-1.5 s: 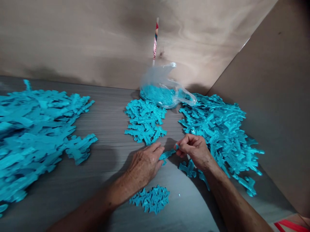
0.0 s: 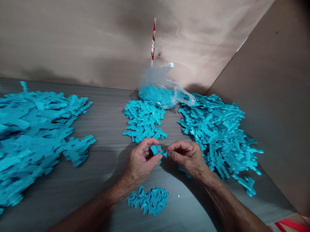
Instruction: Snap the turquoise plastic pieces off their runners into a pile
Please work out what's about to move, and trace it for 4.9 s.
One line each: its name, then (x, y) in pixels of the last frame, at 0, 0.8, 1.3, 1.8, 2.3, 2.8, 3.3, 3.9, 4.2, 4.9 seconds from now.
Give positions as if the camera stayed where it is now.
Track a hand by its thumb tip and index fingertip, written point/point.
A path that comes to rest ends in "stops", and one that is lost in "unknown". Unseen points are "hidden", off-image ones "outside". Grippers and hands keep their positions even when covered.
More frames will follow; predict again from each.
left hand: (161, 155)/(158, 145) (161, 158)/(162, 143) (162, 160)/(164, 144) (162, 156)/(162, 144) (160, 156)/(159, 148) (162, 158)/(162, 146) (161, 148)/(160, 154) (160, 148)/(160, 149) (157, 148)/(162, 148) (160, 157)/(166, 151)
right hand: (169, 154)/(168, 153) (169, 155)/(167, 157) (169, 154)/(169, 155) (170, 156)/(167, 158) (171, 153)/(171, 153) (170, 153)/(170, 153) (167, 159)/(165, 160) (168, 159)/(167, 162) (169, 156)/(167, 159) (171, 157)/(168, 162)

